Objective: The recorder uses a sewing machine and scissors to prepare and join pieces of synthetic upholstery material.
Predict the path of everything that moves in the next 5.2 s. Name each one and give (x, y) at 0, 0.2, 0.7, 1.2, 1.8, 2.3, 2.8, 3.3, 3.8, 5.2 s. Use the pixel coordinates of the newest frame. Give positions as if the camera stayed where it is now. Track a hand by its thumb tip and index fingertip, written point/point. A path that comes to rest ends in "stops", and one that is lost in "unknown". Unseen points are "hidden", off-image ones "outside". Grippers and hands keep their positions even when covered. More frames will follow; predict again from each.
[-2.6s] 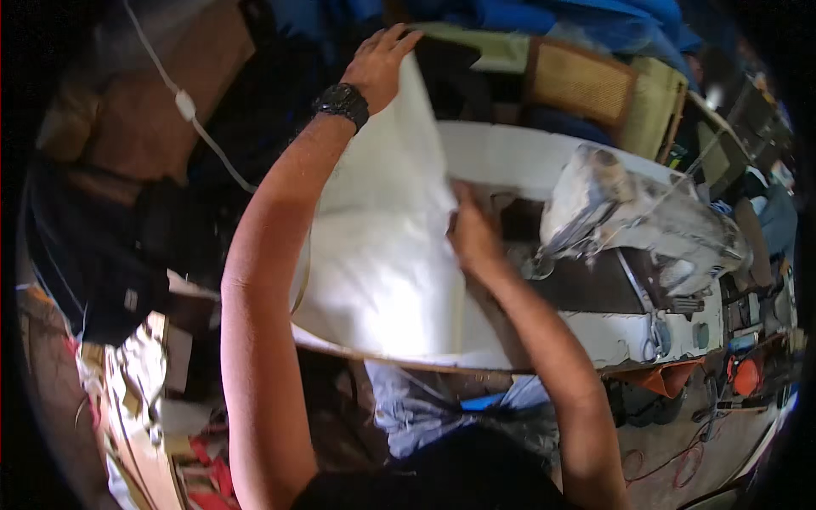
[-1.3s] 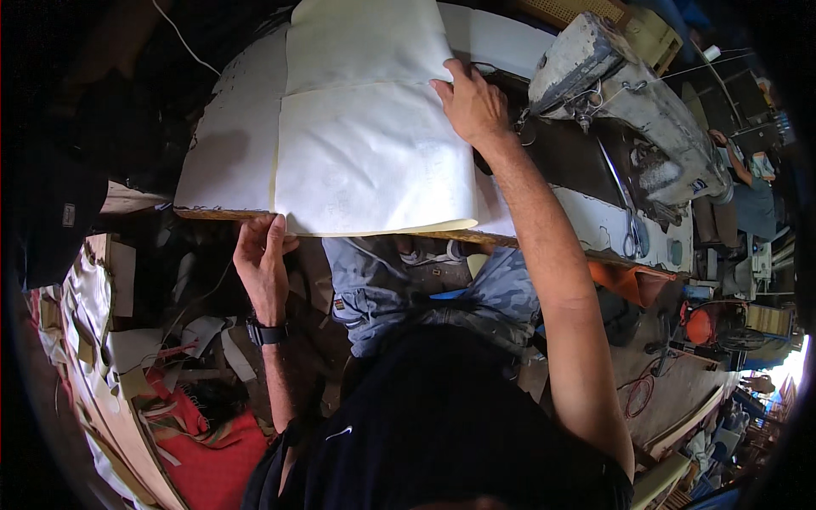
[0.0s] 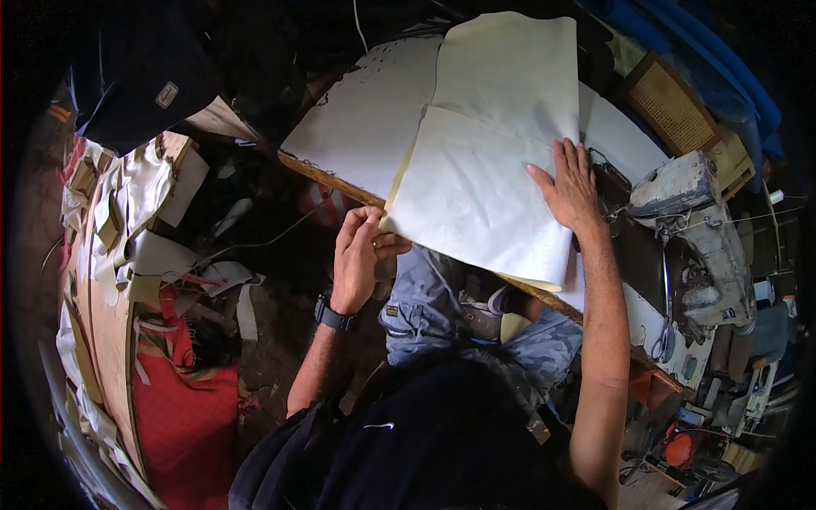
cream vinyl panel with center seam: (491, 143) (494, 143) (505, 156) (509, 165) (511, 169) (519, 180) (517, 172) (512, 179) (509, 184) hidden
large metal scissors: (667, 319) (667, 319) (667, 319) (667, 319) (667, 319) (667, 319) (670, 315) (665, 325) (476, 383) (447, 336)
left hand: (370, 212)/(381, 214) (391, 214)/(382, 207) (439, 269)/(435, 260) (460, 300)/(467, 294) (443, 295)/(461, 292) (439, 286)/(456, 288) (427, 282)/(436, 286) (435, 289)/(438, 296) (432, 293)/(432, 299) unknown
right hand: (529, 170)/(559, 142) (531, 169)/(562, 143) (549, 196)/(571, 160) (561, 201)/(576, 158) (549, 278)/(575, 232) (556, 277)/(580, 232) (659, 345)/(670, 339) (662, 364)/(671, 353) (474, 428)/(482, 428) (424, 374)/(442, 376)

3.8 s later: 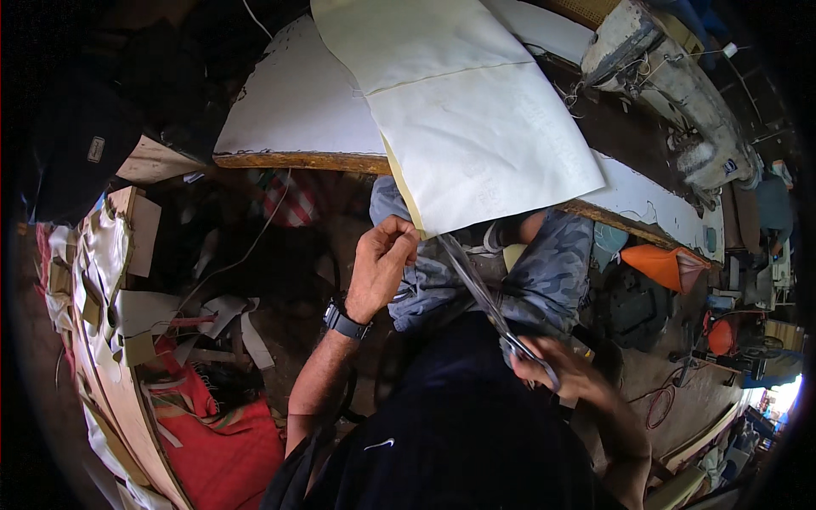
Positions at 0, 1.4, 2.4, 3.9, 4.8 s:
large metal scissors: (495, 316) (444, 273) (431, 257) (655, 220) (673, 192)
right hand: (511, 369)/(520, 367) (434, 325)/(456, 323) (421, 305)/(443, 303) (635, 246)/(646, 264) (506, 238)/(506, 194)

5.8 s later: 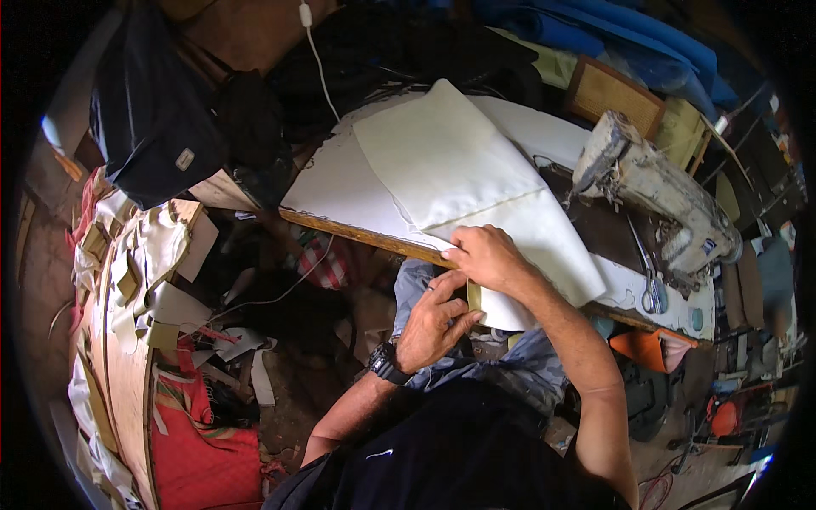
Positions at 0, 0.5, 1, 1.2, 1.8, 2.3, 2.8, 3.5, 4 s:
cream vinyl panel with center seam: (474, 201) (466, 238) (472, 241) (453, 228) (441, 216) (392, 207) (456, 298) (437, 231) (439, 209)
left hand: (479, 320)/(470, 312) (304, 331)/(303, 317) (410, 198)/(401, 171) (378, 184)/(380, 155) (351, 205)/(345, 175) (491, 285)/(505, 252) (320, 283)/(289, 254) (326, 158)/(318, 144) (416, 190)/(408, 157)
right hand: (442, 253)/(459, 248) (575, 202)/(575, 214) (560, 297)/(570, 313) (530, 320)/(528, 336) (538, 304)/(532, 299) (502, 282)/(507, 262) (583, 320)/(573, 295) (469, 289)/(477, 240) (461, 270)/(465, 228)

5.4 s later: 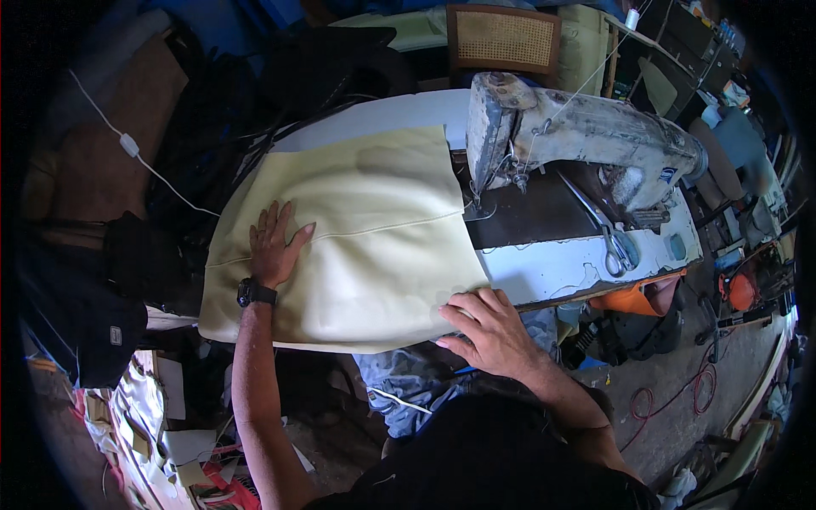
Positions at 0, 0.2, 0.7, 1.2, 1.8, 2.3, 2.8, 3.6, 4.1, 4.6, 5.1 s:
cream vinyl panel with center seam: (354, 238) (351, 241) (355, 238) (360, 236) (356, 255) (348, 263) (300, 234) (325, 251) stops
plain cream vinyl sheet with white backing: hidden hidden hidden hidden hidden hidden (562, 317) hidden hidden (591, 381) (464, 429)
right hand: (442, 344)/(443, 312) (443, 342)/(443, 312) (443, 339)/(443, 311) (452, 352)/(453, 332) (474, 332)/(479, 318) (509, 263)/(521, 232) (568, 375)/(565, 370) (545, 345)/(546, 344) (561, 338)/(560, 334) (605, 461)/(603, 459) (536, 386)/(537, 369)

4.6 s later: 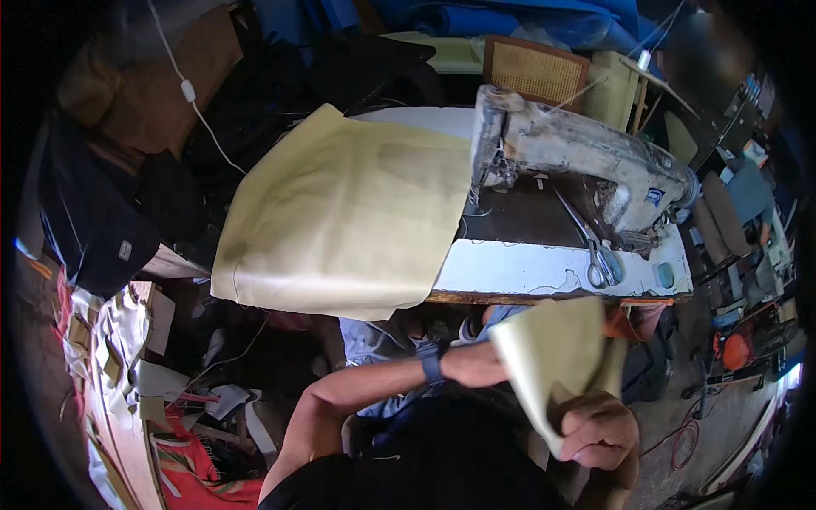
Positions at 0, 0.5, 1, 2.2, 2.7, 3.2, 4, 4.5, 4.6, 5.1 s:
plain cream vinyl sheet with white backing: (558, 357) (427, 373) (404, 296) (339, 143) (245, 138) (343, 211) (370, 229) (386, 254) stops
left hand: (529, 378)/(548, 341) (419, 322)/(428, 318) (403, 197)/(402, 205) (185, 126)/(177, 122) (77, 190)/(78, 182) (354, 339)/(376, 315) (331, 211)/(316, 187) (374, 186)/(370, 169) (389, 166)/(388, 154) (403, 156)/(403, 151)
right hand: (568, 450)/(566, 448) (499, 329)/(502, 313) (457, 211)/(424, 158) outside outside (481, 53)/(476, 48) (477, 493)/(449, 444) (468, 337)/(484, 312) (463, 335)/(473, 316) (472, 326)/(479, 327)

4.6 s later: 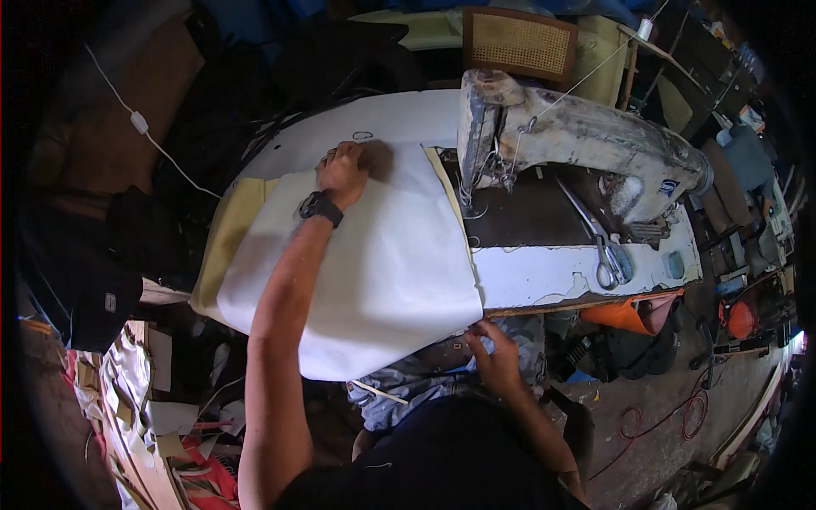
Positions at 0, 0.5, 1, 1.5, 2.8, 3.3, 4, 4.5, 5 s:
plain cream vinyl sheet with white backing: (370, 261) (371, 262) (371, 276) (373, 277) (376, 271) (373, 268) (371, 268) (378, 293) (384, 288)
left hand: (367, 163)/(364, 150) (380, 151)/(380, 145) (408, 157)/(403, 152) (411, 153)/(403, 151) (422, 157)/(418, 155) (411, 152)/(405, 151) (413, 159)/(404, 155) (443, 214)/(435, 209) (447, 204)/(438, 200)
right hand: (464, 344)/(473, 322) (472, 336)/(481, 337) (443, 363)/(434, 368) (456, 355)/(444, 361) (462, 355)/(460, 377) (458, 358)/(465, 386) (451, 352)/(447, 346) (451, 354)/(444, 330) (460, 343)/(450, 341)

